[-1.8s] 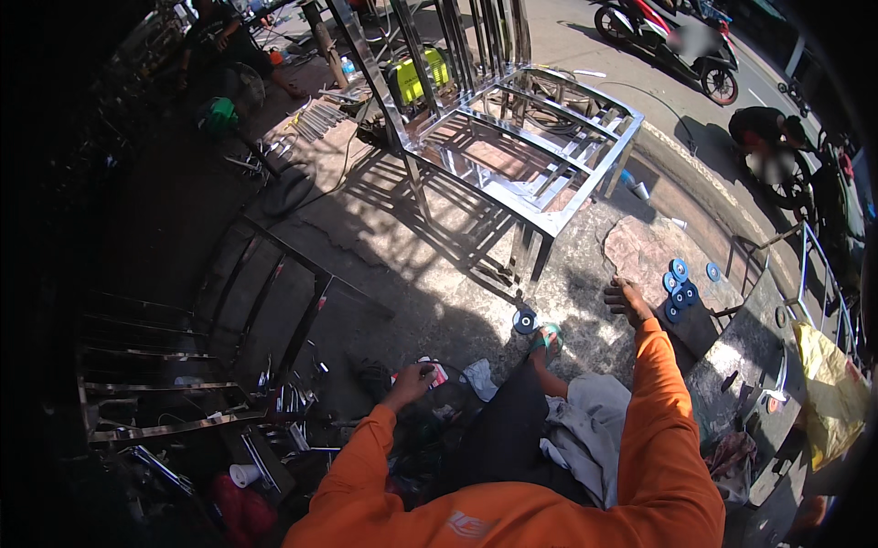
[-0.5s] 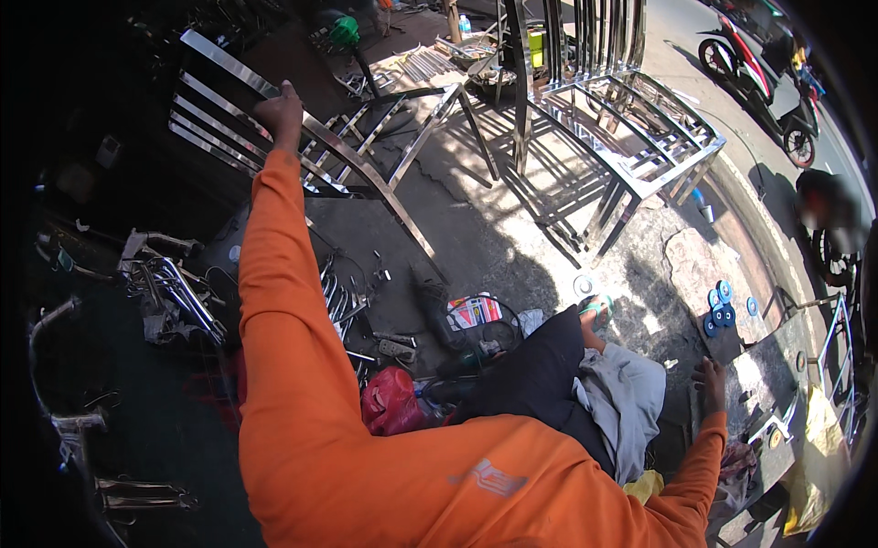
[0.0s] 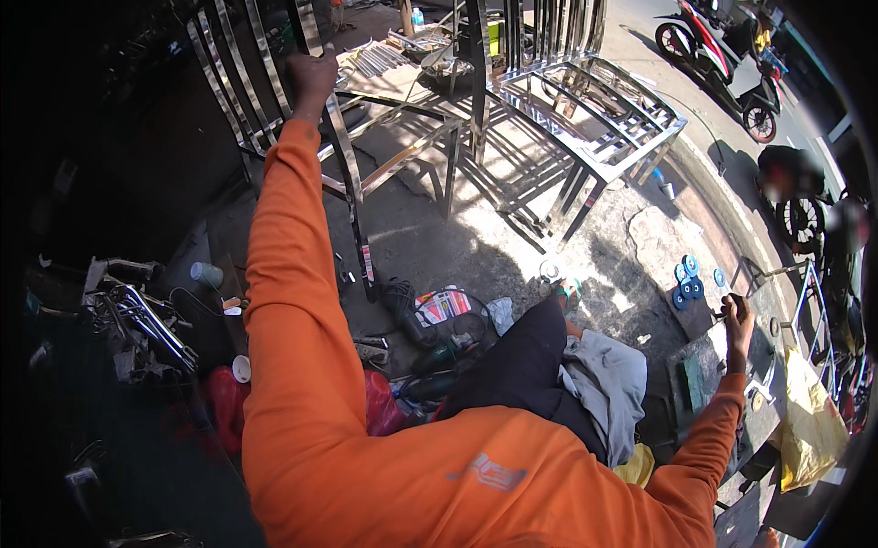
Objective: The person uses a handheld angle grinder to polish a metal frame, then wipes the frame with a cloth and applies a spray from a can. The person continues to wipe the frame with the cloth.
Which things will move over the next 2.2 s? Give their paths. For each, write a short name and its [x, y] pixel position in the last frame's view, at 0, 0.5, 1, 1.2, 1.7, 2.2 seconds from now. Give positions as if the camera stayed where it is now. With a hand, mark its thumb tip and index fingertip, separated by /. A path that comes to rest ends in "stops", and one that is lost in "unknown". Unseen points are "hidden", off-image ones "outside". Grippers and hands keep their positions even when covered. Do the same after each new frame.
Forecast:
shiny metal chair frame: [343, 130] [348, 114] [352, 118] [354, 115] [406, 85] [465, 192]
left hand: [331, 46]/[321, 68] [322, 33]/[311, 51] [346, 17]/[330, 22] [357, 13]/[338, 17] [528, 93]/[486, 84] [379, 216]/[343, 208]
right hand: [727, 296]/[724, 297] [781, 192]/[774, 184] [695, 320]/[691, 323] [687, 335]/[684, 337] [818, 149]/[807, 120] [749, 37]/[766, 73]

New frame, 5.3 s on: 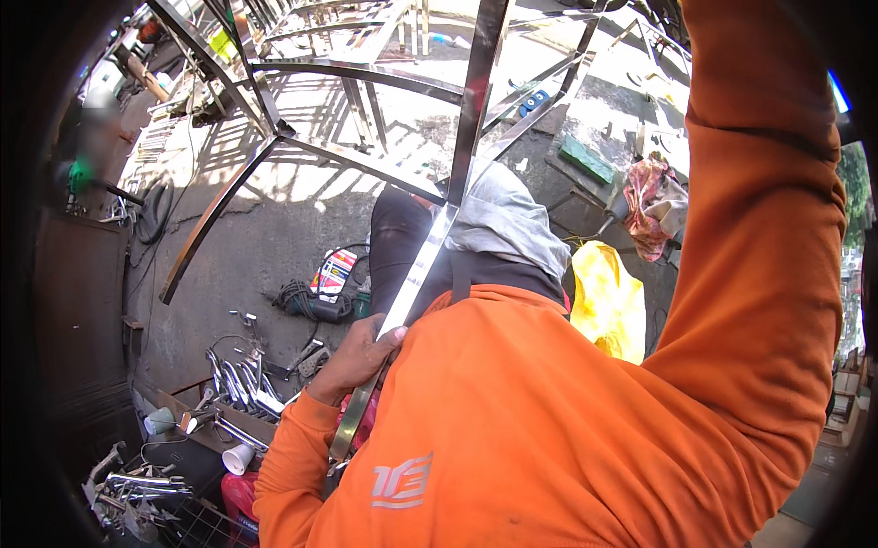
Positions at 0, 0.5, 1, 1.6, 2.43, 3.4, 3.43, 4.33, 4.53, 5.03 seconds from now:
shiny metal chair frame: [377, 96] [466, 28] [526, 12] [561, 87] [575, 119] [560, 122] [560, 122] [550, 128] stops
red-pink patterned cloth: [652, 205] [652, 205] [652, 205] [652, 205] [652, 205] [652, 205] [664, 213] [766, 296] [675, 291] [622, 233]
left hand: [406, 326]/[402, 336] [481, 217]/[470, 233] [588, 249]/[583, 259] [637, 310]/[628, 305] [430, 4]/[433, 30] outside/[428, 16] outside/[430, 19] outside/[425, 11] outside/[430, 19] outside/[431, 22]

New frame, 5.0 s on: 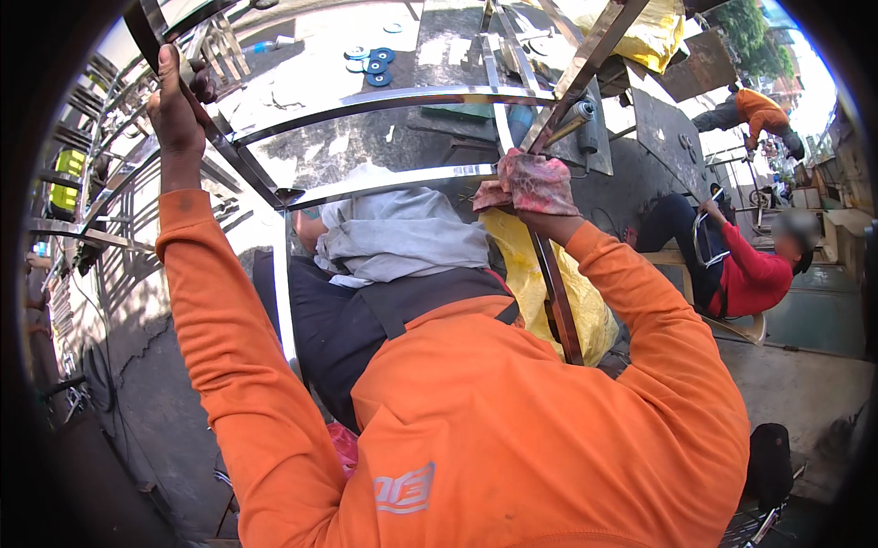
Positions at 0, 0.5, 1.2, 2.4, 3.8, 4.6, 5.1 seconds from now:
shiny metal chair frame: [391, 100] [387, 97] [385, 96] [387, 85] [383, 84] [388, 64] [397, 63]
red-pink patterned cloth: [530, 185] [535, 186] [558, 132] [553, 164] [565, 133] [323, 158] [474, 143]
left hand: [163, 52]/[203, 60] [162, 60]/[196, 69] [147, 73]/[181, 77] [157, 56]/[193, 74] [161, 57]/[195, 73] [163, 56]/[202, 71] [169, 55]/[202, 61]
right hand: [509, 183]/[508, 163] [539, 184]/[528, 155] [545, 117]/[550, 96] [534, 152]/[538, 136] [514, 153]/[518, 132] [274, 155]/[285, 154] [408, 143]/[419, 127]

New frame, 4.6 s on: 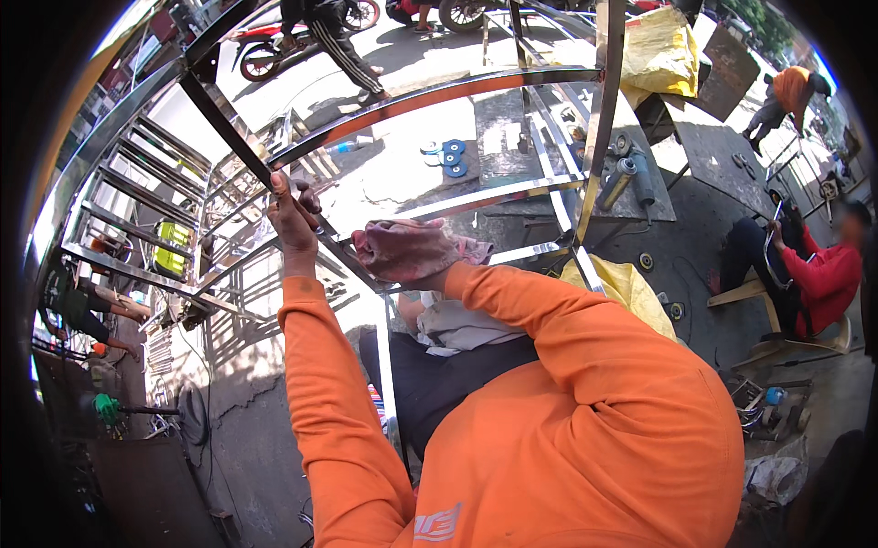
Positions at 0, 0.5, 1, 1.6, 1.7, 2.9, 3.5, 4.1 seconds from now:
shiny metal chair frame: [446, 171] [454, 167] [434, 137] [465, 111] [443, 118] [454, 114] [455, 110] [471, 115]
red-pink patterned cloth: [412, 251] [528, 221] [552, 149] [443, 193] [480, 193] [401, 192] [395, 194] [455, 174]
left hand: [269, 175]/[302, 185] [273, 173]/[299, 176] [278, 174]/[310, 179] [282, 182]/[315, 185] [284, 180]/[316, 183] [270, 196]/[315, 180] [273, 199]/[326, 176] [268, 203]/[319, 176]
right hand: [372, 249]/[381, 248] [481, 231]/[489, 215] [525, 109]/[542, 98] [408, 163]/[414, 130] [435, 162]/[442, 130] [327, 218]/[325, 176] [329, 184]/[312, 137] [403, 130]/[389, 78]

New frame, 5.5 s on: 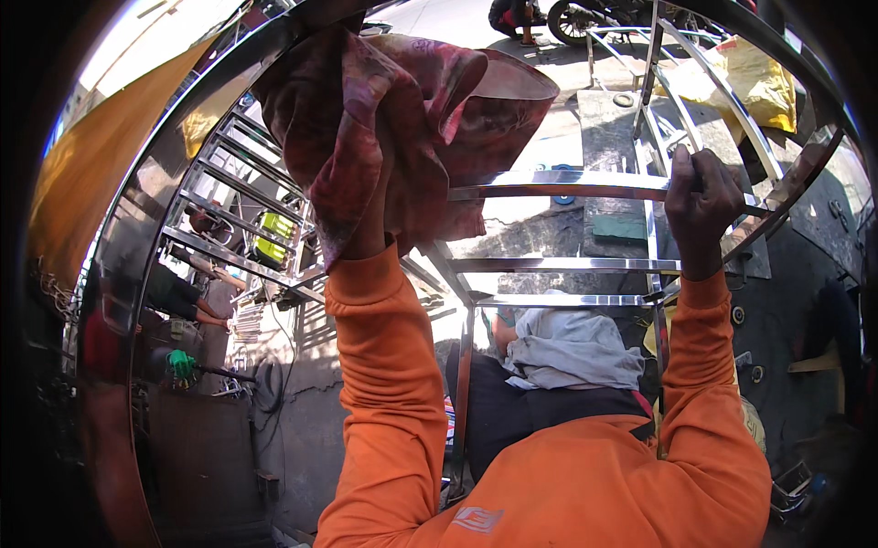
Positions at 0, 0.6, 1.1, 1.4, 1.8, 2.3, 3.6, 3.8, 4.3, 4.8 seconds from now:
shiny metal chair frame: [576, 189] [536, 170] [535, 167] [533, 170] [532, 170] [527, 186] [552, 233] [552, 229] [547, 230] [560, 223]
red-pink patterned cloth: [391, 130] [349, 163] [320, 138] [332, 156] [334, 158] [437, 280] [468, 329] [467, 328] [460, 324] [466, 321]
orange spray can: hidden hidden hidden hidden hidden hidden [715, 238] [715, 238] [719, 237] [665, 338]
left hand: [369, 91]/[345, 53] [338, 125]/[331, 106] [342, 110]/[330, 93] [333, 115]/[322, 101] [337, 114]/[328, 102] [454, 260]/[435, 246] [465, 318]/[458, 306] [463, 317]/[456, 305] [466, 318]/[459, 310] [475, 305]/[470, 304]
right hand: [677, 153]/[686, 179] [607, 136]/[614, 140] [657, 142]/[667, 160] [654, 142]/[661, 157] [654, 148]/[659, 157] [649, 136]/[656, 144] [771, 191]/[758, 185] [766, 227]/[767, 227] [714, 224]/[731, 222] [686, 289]/[677, 249]

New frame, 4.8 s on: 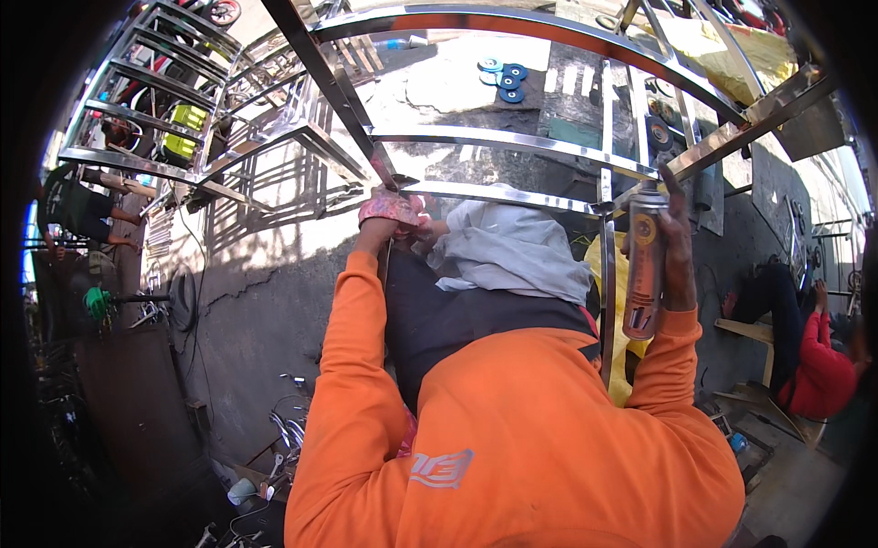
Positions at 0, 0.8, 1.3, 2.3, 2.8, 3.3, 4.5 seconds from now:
shiny metal chair frame: [514, 116] [515, 124] [535, 128] [536, 130] [522, 130] [536, 51] [541, 51]
red-pink patterned cloth: [392, 211] [395, 227] [390, 223] [390, 225] [389, 228] [391, 222] [399, 227]
orange spray can: [643, 264] [445, 237] [437, 228] [440, 231] [444, 240] [415, 231] outside
left hand: [405, 193]/[398, 192] [401, 210]/[395, 195] [419, 213]/[403, 184] [419, 218]/[402, 194] [409, 211]/[398, 192] [417, 213]/[398, 194] [403, 211]/[398, 205]
right hand: [665, 218]/[658, 175] [418, 208]/[432, 174] [406, 208]/[418, 178] [410, 209]/[421, 182] [411, 211]/[427, 186] [384, 206]/[398, 159] unknown

